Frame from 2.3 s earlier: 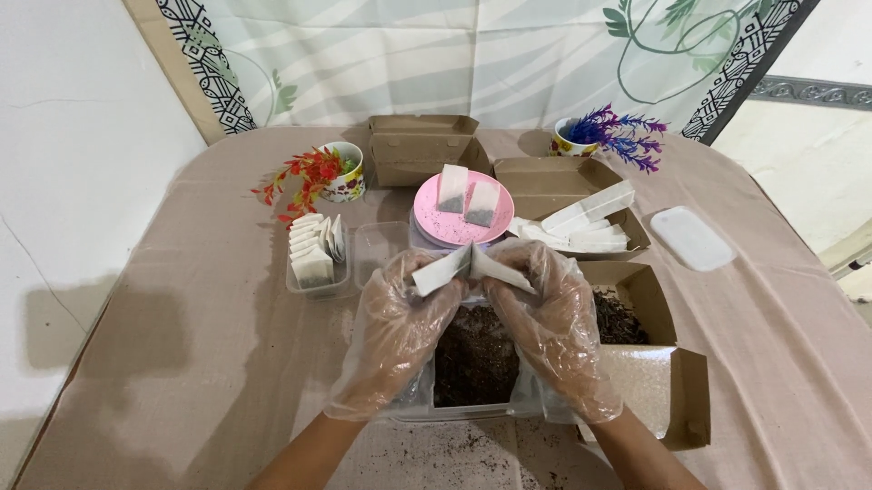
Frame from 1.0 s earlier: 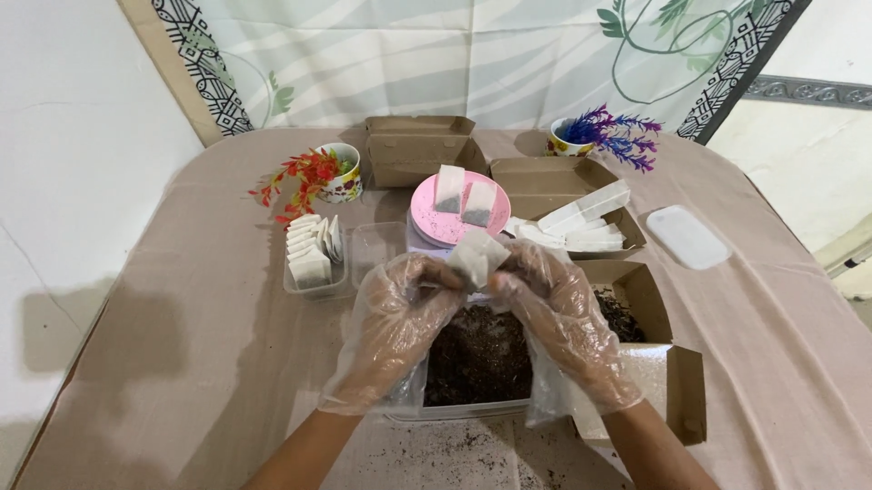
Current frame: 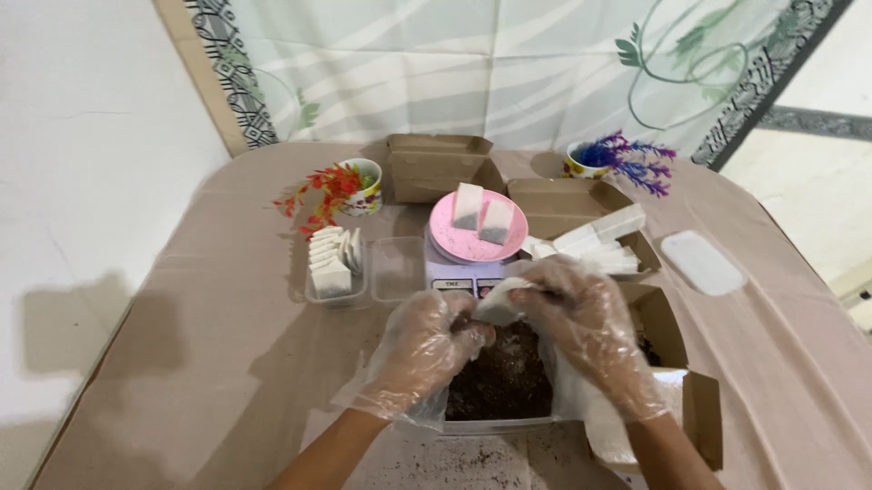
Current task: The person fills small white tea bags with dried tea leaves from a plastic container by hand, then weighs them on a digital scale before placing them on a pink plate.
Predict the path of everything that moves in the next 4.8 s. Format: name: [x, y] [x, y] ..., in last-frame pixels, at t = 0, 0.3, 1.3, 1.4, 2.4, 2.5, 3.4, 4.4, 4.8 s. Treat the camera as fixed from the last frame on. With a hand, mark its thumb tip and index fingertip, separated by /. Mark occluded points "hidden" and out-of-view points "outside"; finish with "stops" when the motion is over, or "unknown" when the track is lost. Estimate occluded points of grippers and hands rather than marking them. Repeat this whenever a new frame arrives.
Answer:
filled white tea bag: [501, 302] [479, 229] [437, 208] [437, 208] [439, 216] [443, 217] [467, 231] [477, 302] [478, 227]
left hand: [490, 332]/[483, 326] [480, 333]/[476, 341] [456, 306]/[449, 321] [453, 303]/[444, 320] [447, 314]/[446, 325] [448, 314]/[449, 325] [447, 312]/[444, 320] [490, 320]/[479, 327] [471, 329]/[476, 332]
right hand: [510, 307]/[515, 297] [484, 226]/[486, 222] [508, 302]/[473, 300] [512, 313]/[474, 314] [439, 199]/[432, 198] [445, 199]/[438, 202] [473, 210]/[465, 211] [505, 303]/[487, 281] [486, 197]/[493, 216]

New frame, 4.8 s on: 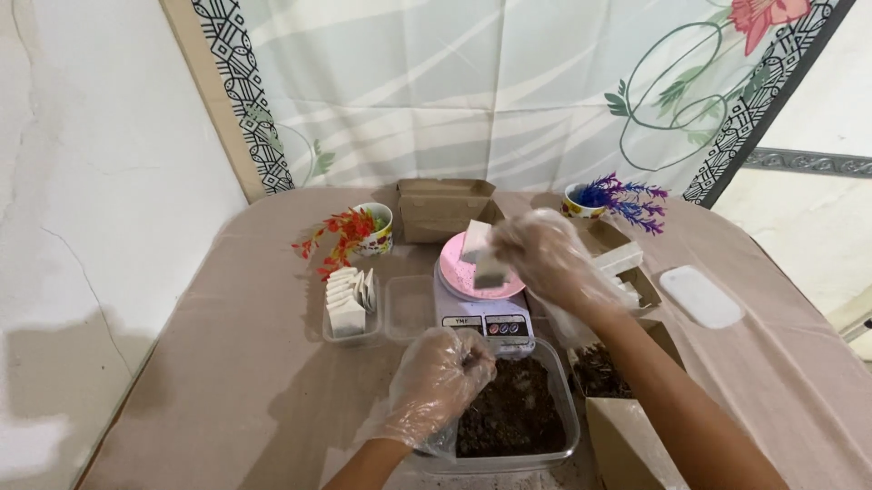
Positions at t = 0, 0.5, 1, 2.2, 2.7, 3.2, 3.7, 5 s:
filled white tea bag: [488, 267] [454, 249] [457, 256] stops
long empty white tea bag: [617, 259] [617, 259] [617, 259] [599, 258] [508, 355] [511, 372] [483, 340] [462, 337]
left hand: [484, 364]/[489, 367] [479, 359]/[483, 363] [480, 339]/[445, 370] [496, 353]/[495, 337] [517, 358]/[512, 356] [515, 361]/[498, 380] [460, 326]/[465, 319] [437, 316]/[442, 314]
right hand: [495, 239]/[502, 256] [455, 218]/[448, 228] [531, 356]/[516, 357] [603, 233]/[611, 231] [513, 338]/[503, 311] [539, 296]/[531, 298] [492, 323]/[486, 297] [485, 348]/[479, 303]

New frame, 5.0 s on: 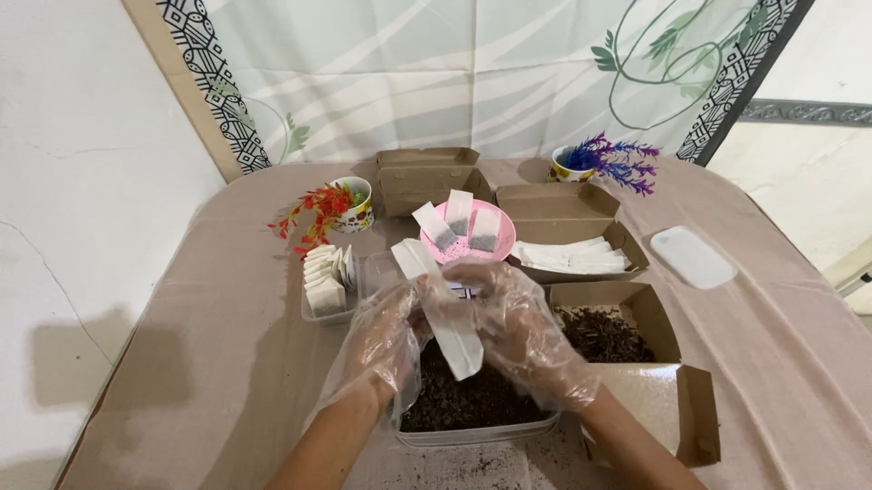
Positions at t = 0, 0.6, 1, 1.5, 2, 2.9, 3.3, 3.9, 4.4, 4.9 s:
long empty white tea bag: [439, 308] [441, 307] [466, 301] [468, 299] [467, 312] [469, 314] [480, 310] [484, 300] [480, 300] [478, 290]
left hand: [412, 287]/[418, 285] [443, 305]/[455, 295] [458, 295]/[457, 284] [455, 304]/[452, 288] [477, 290]/[475, 301] [486, 328]/[482, 331] [482, 314]/[475, 330] [472, 310]/[462, 303] [465, 306]/[464, 299] [482, 325]/[481, 307]
right hand: [458, 317]/[451, 271] [468, 339]/[461, 318] [473, 296]/[473, 294] [474, 296]/[475, 295] [473, 294]/[472, 291] [472, 297]/[474, 269] [485, 291]/[488, 269] [494, 290]/[495, 279] [502, 290]/[504, 288] [493, 294]/[493, 302]

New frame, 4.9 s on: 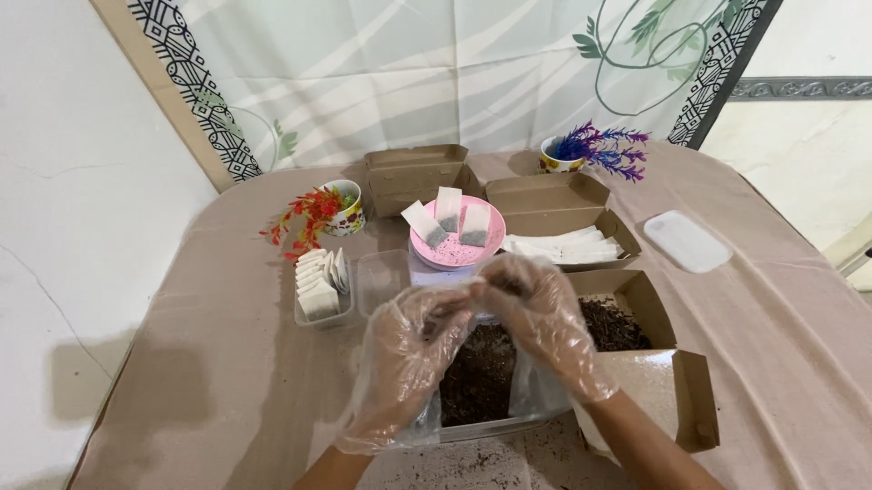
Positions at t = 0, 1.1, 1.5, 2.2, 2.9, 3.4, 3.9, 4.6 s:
left hand: [467, 318]/[466, 301] [464, 308]/[460, 294] [452, 304]/[457, 293] [450, 305]/[458, 293] [451, 307]/[460, 293] [455, 305]/[461, 287] [447, 298]/[451, 292] [455, 303]/[458, 294]
right hand: [477, 286]/[478, 294] [467, 294]/[461, 295] [463, 299]/[456, 291] [459, 297]/[454, 290] [462, 304]/[455, 290] stops

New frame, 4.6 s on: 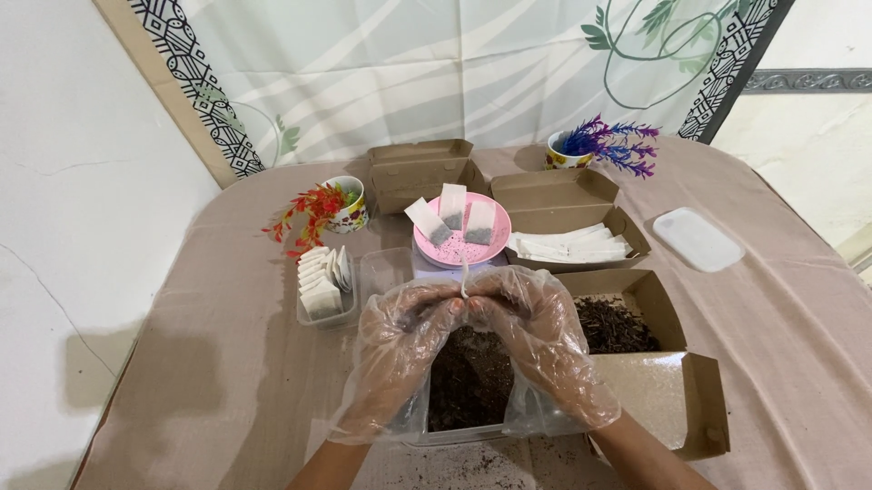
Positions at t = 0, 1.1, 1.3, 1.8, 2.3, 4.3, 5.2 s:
left hand: [459, 306]/[463, 296] [457, 305]/[460, 295] [453, 302]/[460, 295] [450, 305]/[456, 293] [440, 320]/[435, 292] [456, 306]/[465, 294] [441, 305]/[465, 299]
right hand: [472, 303]/[463, 291] [471, 298]/[463, 292] [474, 296]/[462, 292] [456, 306]/[456, 296] [451, 309]/[452, 297] [483, 294]/[475, 288] [469, 309]/[480, 308]

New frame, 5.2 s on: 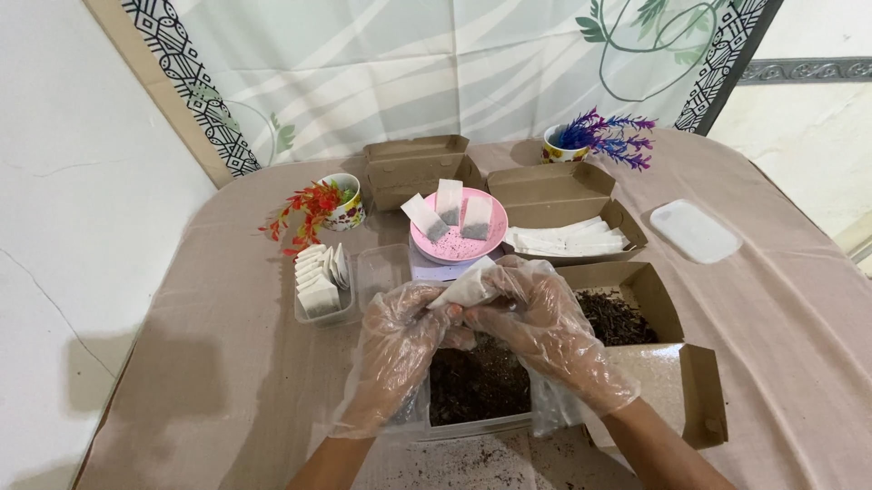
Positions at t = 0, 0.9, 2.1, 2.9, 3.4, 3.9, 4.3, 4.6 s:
long empty white tea bag: [465, 286] [461, 280] [448, 274] stops
left hand: [437, 301]/[461, 295] [449, 283]/[452, 283] [453, 288]/[442, 277] [445, 297]/[443, 284] [439, 285]/[435, 281] stops
right hand: [466, 305]/[477, 303] [462, 302]/[464, 288] [482, 339]/[483, 342] [514, 360]/[502, 361] [513, 322]/[511, 327] [497, 347]/[493, 354] [477, 339]/[472, 344] [455, 351]/[459, 343]

